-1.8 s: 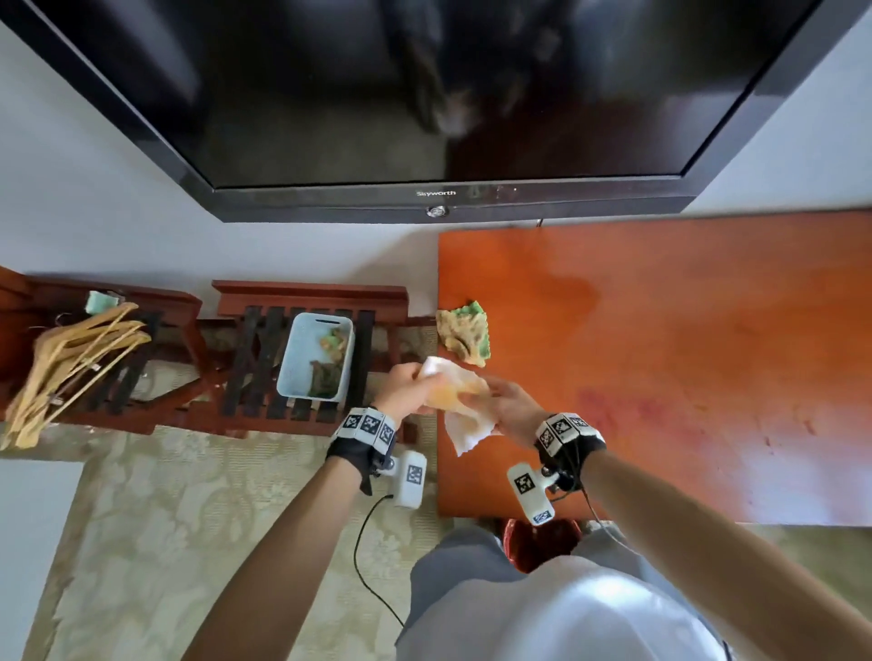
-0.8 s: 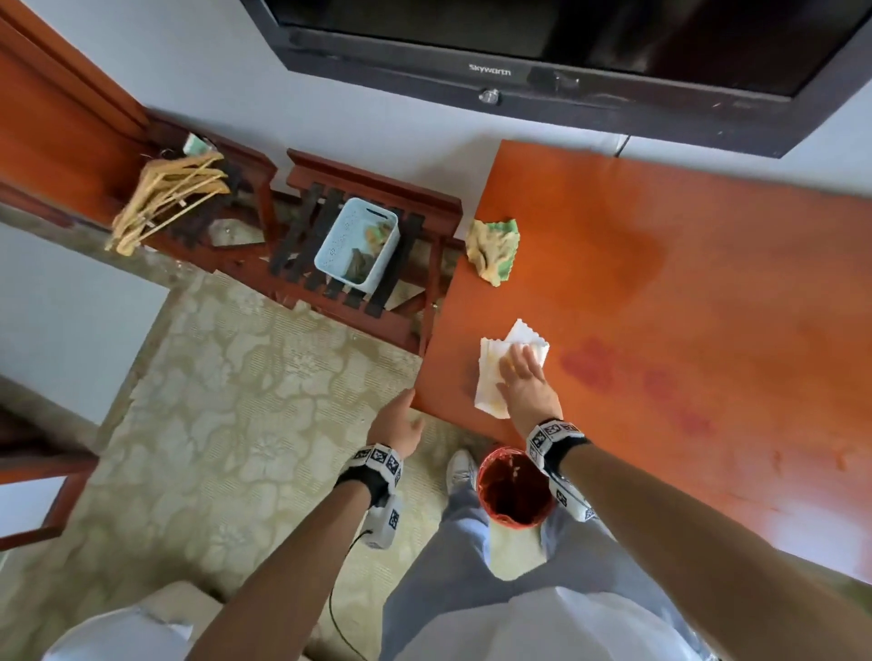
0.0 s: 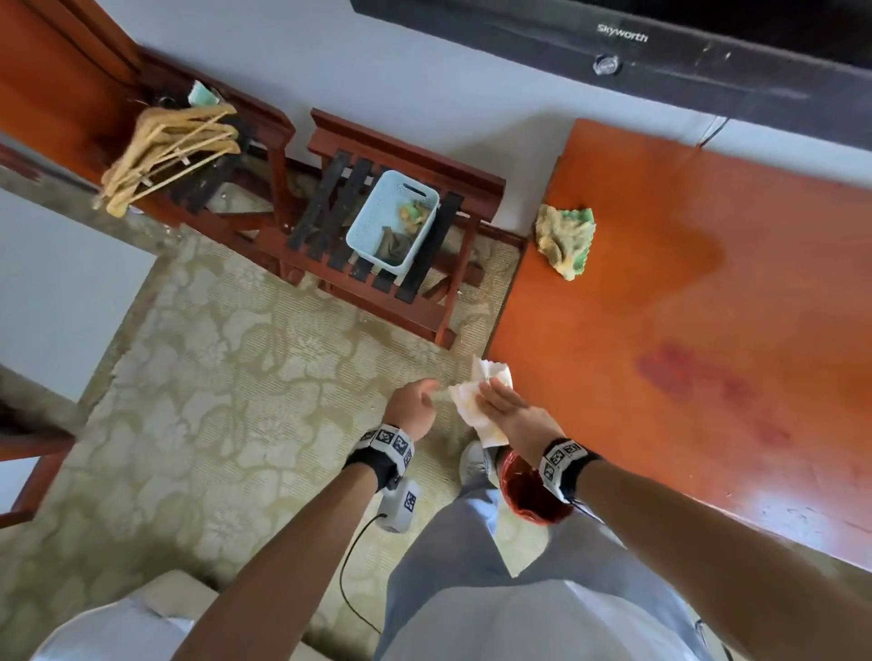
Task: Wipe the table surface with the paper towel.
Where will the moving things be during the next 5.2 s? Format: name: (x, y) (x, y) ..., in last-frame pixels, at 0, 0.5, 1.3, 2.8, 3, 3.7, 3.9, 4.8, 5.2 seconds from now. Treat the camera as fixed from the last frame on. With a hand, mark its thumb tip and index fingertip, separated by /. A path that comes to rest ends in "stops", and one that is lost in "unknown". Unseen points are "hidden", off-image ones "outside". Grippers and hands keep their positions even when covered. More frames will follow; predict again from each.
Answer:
stained white paper towel: (481, 401) (529, 338) (625, 280) (619, 420) (630, 441) (713, 311) (692, 393) (730, 287) (697, 434)
left hand: (424, 395)/(436, 378) (463, 406)/(479, 368) (539, 419)/(517, 351) (542, 408)/(545, 317) (574, 436)/(593, 343) (572, 440)/(594, 345) (580, 443)/(598, 345) (602, 456)/(612, 353) (609, 460)/(620, 354)
right hand: (515, 418)/(477, 395) (552, 364)/(532, 332) (608, 300)/(626, 276) (658, 461)/(613, 414) (661, 479)/(619, 439) (693, 343)/(701, 299) (674, 448)/(676, 382) (712, 337)/(721, 274) (692, 486)/(687, 418)

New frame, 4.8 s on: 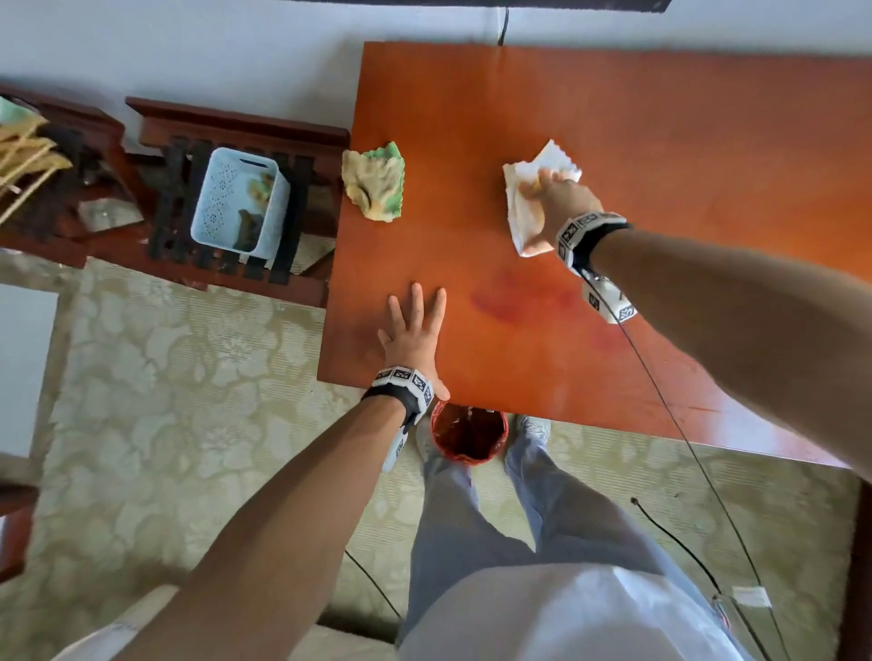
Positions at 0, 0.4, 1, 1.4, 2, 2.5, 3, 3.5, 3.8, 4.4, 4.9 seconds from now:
stained white paper towel: (538, 196) (536, 356) (603, 196) (572, 315) (599, 287) (630, 211) (624, 397) (691, 190) (662, 320) (736, 270) (741, 215)
left hand: (449, 400)/(440, 295) (452, 403)/(443, 294) (495, 393)/(496, 288) (496, 395)/(499, 289) (496, 396)/(499, 289) (495, 396)/(501, 285) (557, 408)/(564, 294) (561, 405)/(570, 296) (564, 407)/(571, 296) (624, 390)/(641, 279) (621, 387)/(640, 277)
right hand: (531, 255)/(531, 184) (539, 408)/(525, 343) (579, 238)/(593, 188) (565, 358)/(557, 302) (592, 330)/(602, 267) (611, 246)/(630, 199) (623, 438)/(607, 395) (667, 217)/(678, 183) (661, 360)/(653, 316) (721, 301)/(719, 269) (732, 248)/(729, 209)

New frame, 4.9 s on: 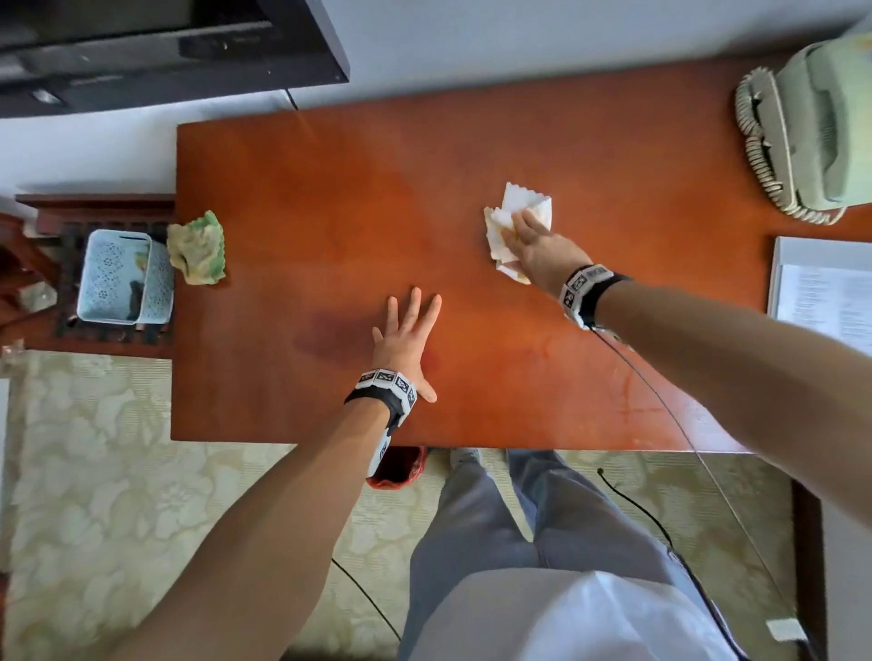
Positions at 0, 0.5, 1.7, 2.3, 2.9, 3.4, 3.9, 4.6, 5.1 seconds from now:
stained white paper towel: (516, 230) (529, 407) (566, 418) (637, 176) (627, 401) (654, 239) (664, 302) (718, 245) (710, 344)
left hand: (432, 406)/(435, 300) (462, 418)/(466, 309) (503, 419)/(499, 310) (534, 407)/(531, 299) (543, 408)/(538, 296) (572, 409)/(585, 296) (574, 410)/(589, 296) (604, 423)/(620, 311) (617, 427)/(627, 310)
right hand: (514, 261)/(508, 226) (569, 431)/(518, 412) (602, 449)/(554, 421) (645, 210)/(618, 177) (648, 430)/(613, 406) (657, 274)/(639, 248) (674, 337)/(651, 308) (716, 282)/(700, 246) (737, 376)/(700, 348)

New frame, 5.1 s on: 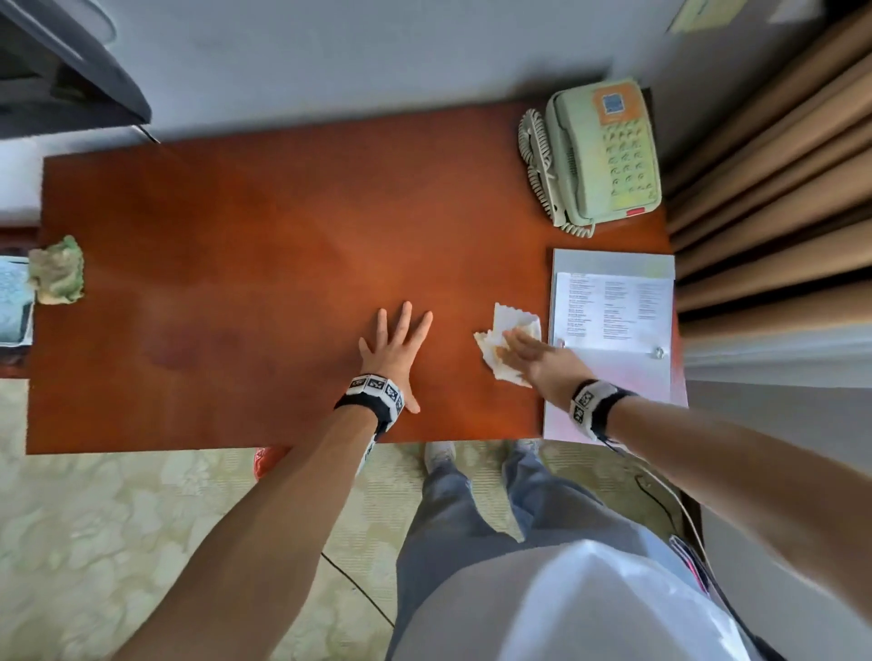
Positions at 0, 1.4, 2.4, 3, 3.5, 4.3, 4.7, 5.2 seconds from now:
stained white paper towel: (508, 342) (535, 384) (674, 401) (537, 378) (658, 372) (545, 308) (635, 247) (541, 270)
pink and grey ring binder: (612, 346) (612, 346) (679, 309) (693, 290) (691, 294) (579, 243) (584, 236) (592, 231)
left hand: (419, 419)/(428, 315) (475, 404)/(477, 311) (656, 355)/(660, 332) (666, 312)/(666, 291) (652, 316)/(654, 303) (538, 265)/(535, 254) (541, 256)/(538, 245) (544, 251)/(541, 246)
right hand: (530, 369)/(500, 346) (549, 404)/(535, 375) (651, 424)/(683, 392) (525, 410)/(527, 371) (667, 423)/(646, 379) (562, 339)/(537, 300) (634, 281)/(620, 237) (565, 302)/(529, 263)

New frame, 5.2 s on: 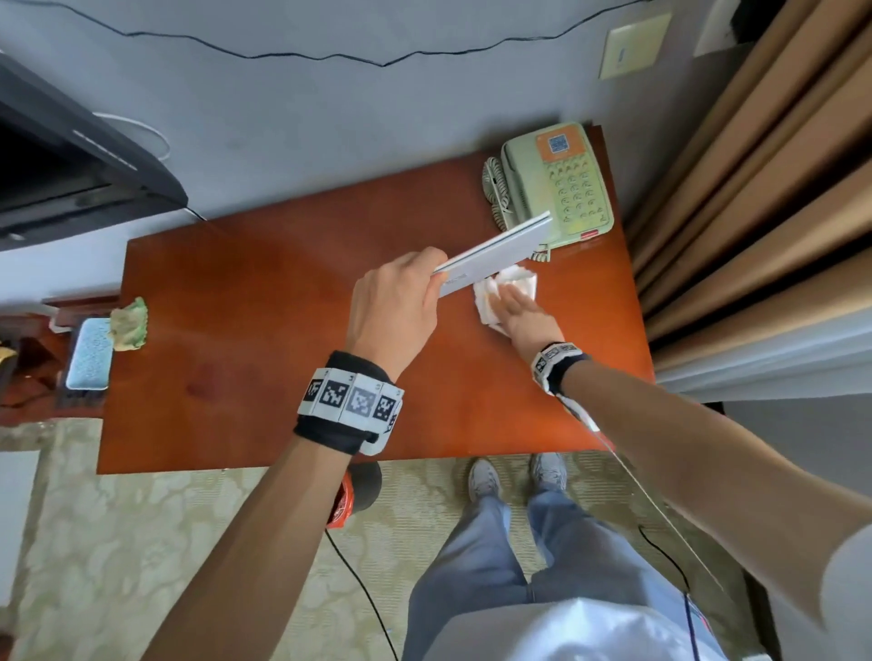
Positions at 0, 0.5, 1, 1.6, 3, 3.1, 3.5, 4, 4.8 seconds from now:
stained white paper towel: (504, 296) (475, 371) (617, 345) (684, 383) (620, 263) (616, 256) (612, 241) (603, 197) (588, 181)
pink and grey ring binder: (495, 255) (515, 265) (524, 316) (509, 358) (575, 359) stops
pale green corded telephone: (553, 187) (553, 187) (553, 187) (553, 187) (554, 183) (556, 181) (553, 133) (545, 118) (496, 120)
left hand: (441, 274)/(440, 270) (462, 297)/(460, 294) (510, 369)/(508, 361) (528, 449)/(524, 407) (511, 246)/(526, 245) (509, 241)/(530, 242) (509, 179)/(512, 175) (494, 145)/(496, 143) (438, 157)/(445, 155)
right hand: (529, 323)/(493, 290) (504, 404)/(466, 370) (631, 388)/(601, 353) (695, 418)/(708, 354) unknown

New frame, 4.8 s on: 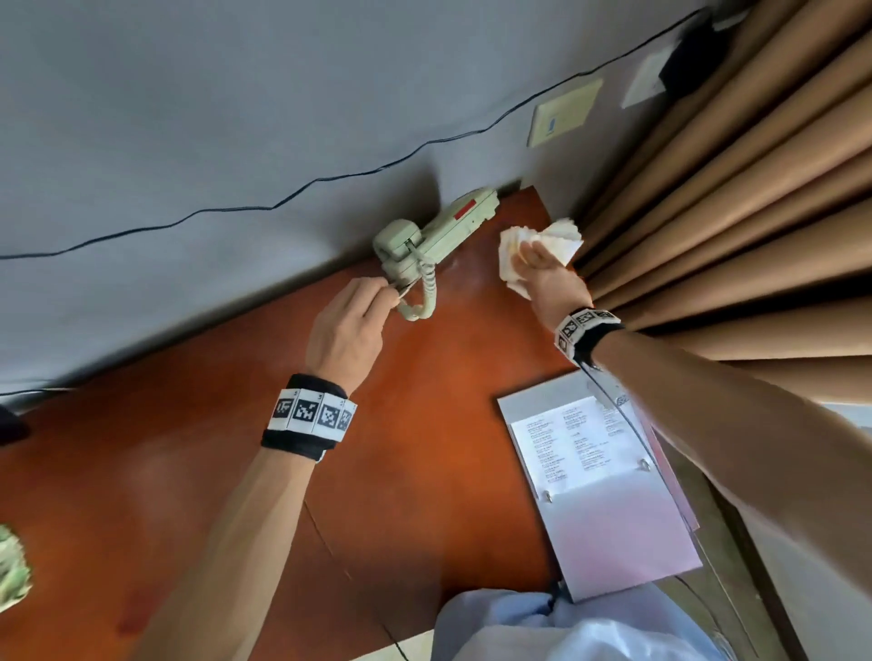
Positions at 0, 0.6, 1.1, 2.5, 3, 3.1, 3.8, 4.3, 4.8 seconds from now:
stained white paper towel: (537, 253) (395, 368) (466, 295) (513, 423) (434, 362) (421, 309) (397, 454) (361, 270) (365, 445)
pale green corded telephone: (436, 238) (327, 309) (338, 297) (559, 298) (539, 297) stops
left hand: (380, 303)/(387, 299) (291, 367)/(301, 373) (308, 383)/(322, 366) (479, 369)/(508, 345) (374, 484)/(299, 418) (376, 488)/(303, 423) (375, 504)/(286, 440) (367, 511)/(276, 474) (366, 514)/(274, 476)
right hand: (532, 282)/(508, 251) (434, 384)/(386, 387) (480, 326)/(441, 293) (533, 460)/(489, 427) (448, 393)/(415, 357) (430, 337)/(401, 299) (432, 461)/(382, 465) (368, 294)/(341, 268) (404, 457)/(352, 461)

